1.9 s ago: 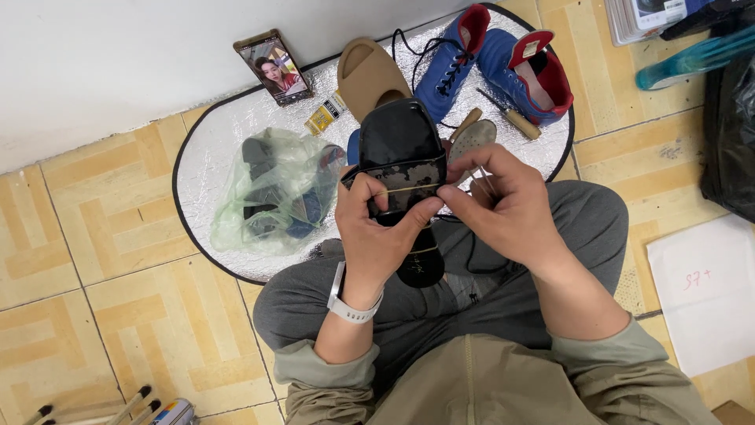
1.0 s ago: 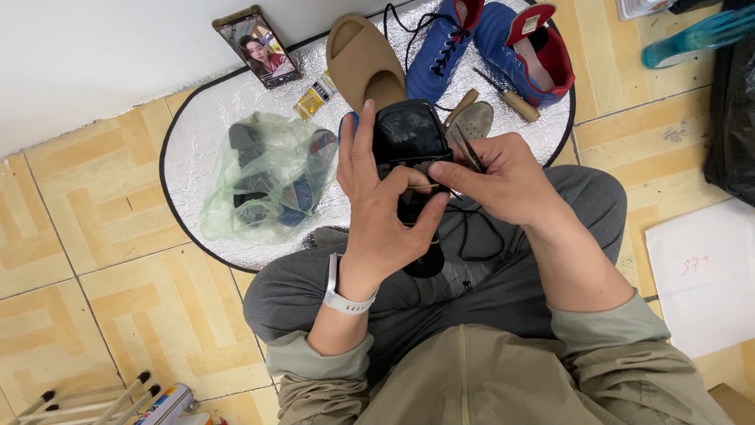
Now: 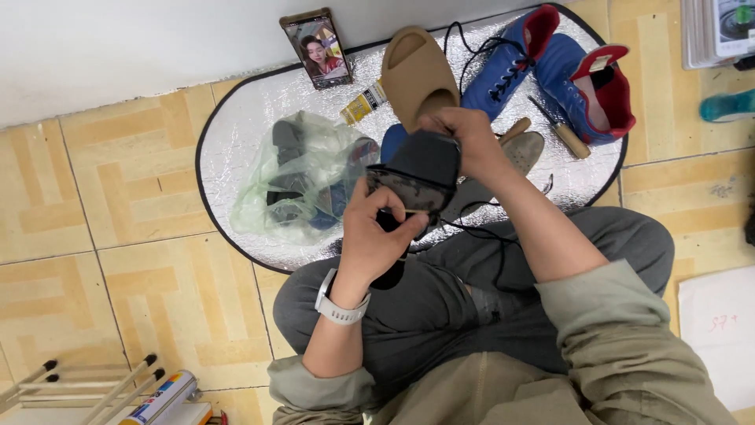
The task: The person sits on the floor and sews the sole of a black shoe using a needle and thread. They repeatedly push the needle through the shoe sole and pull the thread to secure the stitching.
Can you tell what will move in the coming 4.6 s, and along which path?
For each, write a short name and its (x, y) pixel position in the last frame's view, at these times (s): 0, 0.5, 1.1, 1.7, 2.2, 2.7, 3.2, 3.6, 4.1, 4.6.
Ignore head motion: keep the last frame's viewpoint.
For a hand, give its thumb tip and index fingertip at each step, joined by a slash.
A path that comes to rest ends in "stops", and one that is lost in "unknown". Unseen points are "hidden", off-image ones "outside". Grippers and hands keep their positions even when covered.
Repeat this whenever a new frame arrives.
black sandal: (413, 189) (415, 179) (391, 164) (400, 187) (426, 198) (421, 201) (419, 201) (423, 202) (427, 200) (412, 196)
metal tweezers: hidden hidden (465, 110) (445, 215) (442, 230) (466, 220) (460, 221) (461, 227) (460, 223) (452, 211)
black thread cord: (486, 236) (486, 236) (486, 236) (486, 236) (486, 236) (486, 236) (486, 236) (486, 236) (466, 220) (455, 216)
left hand: (424, 215)/(400, 224) (421, 203)/(396, 206) (406, 188)/(385, 193) (414, 208)/(395, 219) (435, 217)/(416, 234) (430, 213)/(407, 238) (435, 214)/(406, 239) (435, 214)/(406, 239) (437, 213)/(410, 236) (430, 208)/(411, 231)
right hand: (424, 116)/(444, 142) (359, 100)/(357, 100) (452, 131)/(456, 105) (446, 218)/(435, 202) (459, 218)/(453, 212) (471, 234)/(467, 217) (480, 226)/(478, 217) (481, 234)/(481, 226) (475, 230)/(475, 225) (465, 219)/(465, 211)

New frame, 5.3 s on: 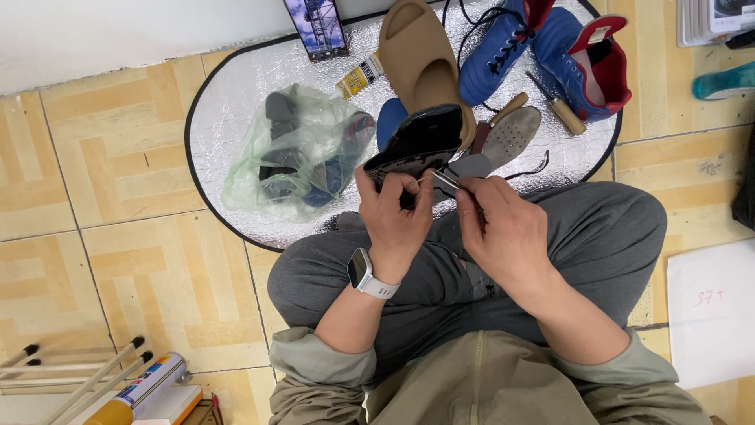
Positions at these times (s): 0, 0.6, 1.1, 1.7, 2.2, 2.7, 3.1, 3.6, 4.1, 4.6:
metal tweezers: (446, 181) (446, 175) (462, 178) (439, 182) (460, 172) (434, 179) (442, 165) (454, 181) (431, 178) (442, 176)
black thread cord: (451, 189) (449, 190) (455, 194) (454, 172) (453, 194) (443, 172) (440, 182) (468, 132) (468, 133) (477, 138)
right hand: (460, 187)/(459, 179) (457, 183)/(457, 177) (472, 186)/(471, 179) (447, 188)/(451, 183) (472, 182)/(470, 172) (442, 186)/(445, 179) (454, 174)/(450, 167) (462, 190)/(467, 181) (437, 185)/(444, 183) (446, 184)/(453, 178)

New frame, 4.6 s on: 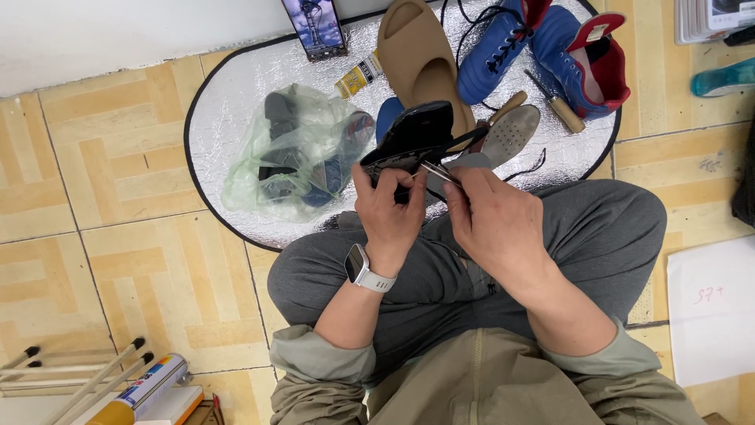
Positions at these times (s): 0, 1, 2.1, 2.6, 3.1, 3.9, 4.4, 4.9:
black sandal: (408, 149) (400, 148) (400, 148) (387, 145) (400, 148) (412, 153) (407, 150) (395, 143)
metal tweezers: (440, 172) (556, 177) (675, 97) (646, 194) (427, 178) (420, 180) hidden hidden
black thread cord: (474, 133) (482, 181) (562, 109) (500, 162) (433, 166) (431, 172) (500, 160) (496, 150)
left hand: (421, 168)/(409, 185) (414, 170)/(401, 180) (414, 173)/(401, 182) (402, 169)/(392, 178) (406, 168)/(403, 181) (418, 169)/(412, 184) (417, 174)/(406, 181) (406, 162)/(399, 177)
right hand: (444, 181)/(451, 175) (572, 185)/(576, 176) (663, 128)/(665, 114) (677, 199)/(676, 186) (435, 177)/(430, 162) (436, 175)/(442, 174) (567, 154)/(577, 146) (564, 161)/(572, 135)

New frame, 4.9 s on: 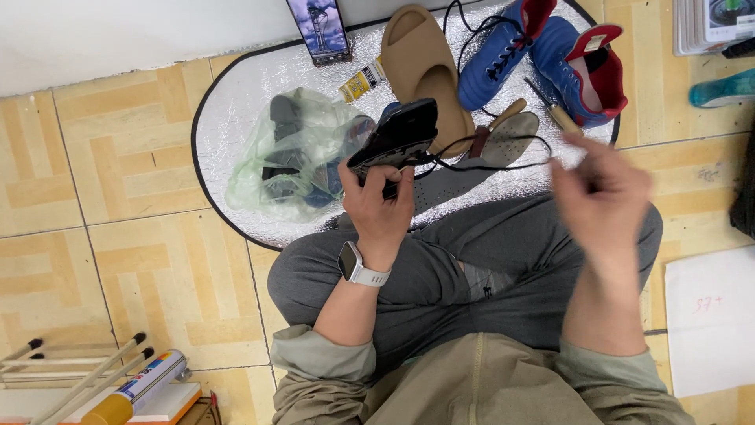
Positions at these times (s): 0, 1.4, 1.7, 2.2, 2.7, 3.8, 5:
black sandal: (394, 144) (374, 144) (400, 156) (429, 161) (436, 159) (437, 179) (448, 180)
metal tweezers: hidden (624, 199) (550, 213) (530, 243) (503, 234) (521, 205) (526, 176)
black thread cord: (495, 151) (528, 135) (504, 203) (516, 198) (516, 177) (503, 157) (507, 149)
left hand: (405, 163)/(398, 177) (396, 162)/(383, 178) (423, 176)/(407, 197) (453, 177)/(436, 205) (455, 182)/(435, 195) (470, 200)/(436, 218) (470, 204)/(436, 224)
right hand: (563, 163)/(571, 137) (643, 220)/(634, 203) (527, 209)/(527, 183) (500, 230)/(499, 230) (485, 224)/(481, 221) (487, 194)/(489, 200) (491, 200)/(495, 194)

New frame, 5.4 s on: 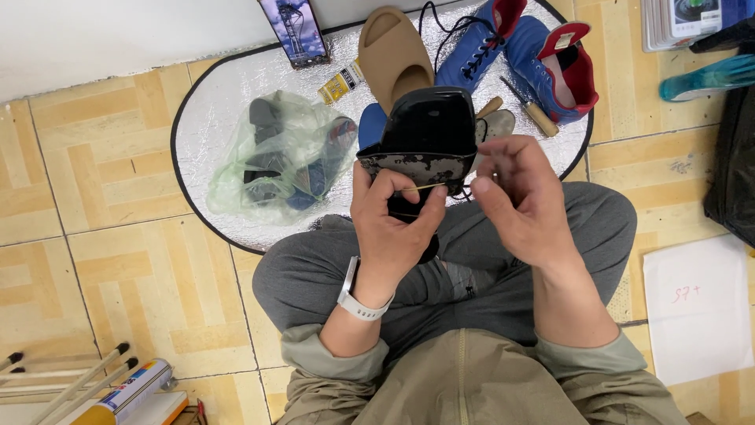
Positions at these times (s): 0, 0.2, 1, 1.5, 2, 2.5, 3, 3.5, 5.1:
black sandal: (422, 162) (420, 165) (414, 170) (410, 173) (410, 172) (410, 172) (418, 165) (423, 157) (410, 135)
metal tweezers: (500, 177) (499, 190) (450, 225) (463, 210) (467, 198) (442, 190) (449, 179) (488, 149) hidden
black thread cord: (465, 191) (475, 184) (441, 196) (456, 193) (491, 169) (497, 169) (500, 164) (470, 174) hidden
left hand: (438, 185)/(412, 208) (433, 185)/(411, 209) (422, 189)/(403, 215) (417, 184)/(402, 212) (423, 180)/(406, 207) (419, 174)/(405, 205) (429, 172)/(416, 199) (430, 170)/(419, 194) (414, 151)/(405, 167)
right hand: (479, 178)/(477, 159) (481, 187)/(475, 172) (448, 187)/(443, 185) (455, 207)/(452, 185) (475, 203)/(465, 195) (456, 200)/(446, 192) (460, 192)/(450, 184) (492, 164)/(482, 164) unknown

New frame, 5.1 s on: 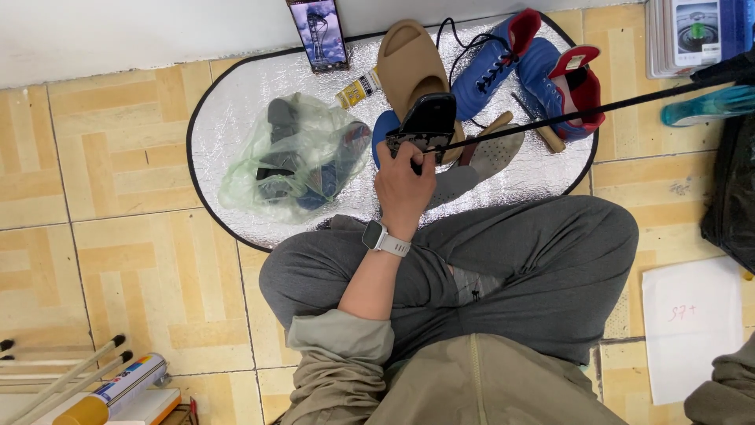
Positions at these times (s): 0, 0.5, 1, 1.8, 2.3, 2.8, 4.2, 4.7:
black sandal: (425, 135) (390, 122) (372, 115) (399, 133) (400, 132) (413, 134) (434, 136) (429, 138)
metal tweezers: hidden hidden hidden (460, 156) (457, 163) (457, 161) (462, 173) hidden
black thread cord: hidden hidden hidden (435, 154) (431, 158) (440, 155) (451, 174) (484, 177)
left hand: (427, 150)/(418, 164) (400, 136)/(396, 155) (391, 126)/(384, 147) (418, 143)/(404, 168) (419, 140)/(405, 164) (425, 153)/(410, 162) (438, 151)/(424, 171) (434, 151)/(417, 171)

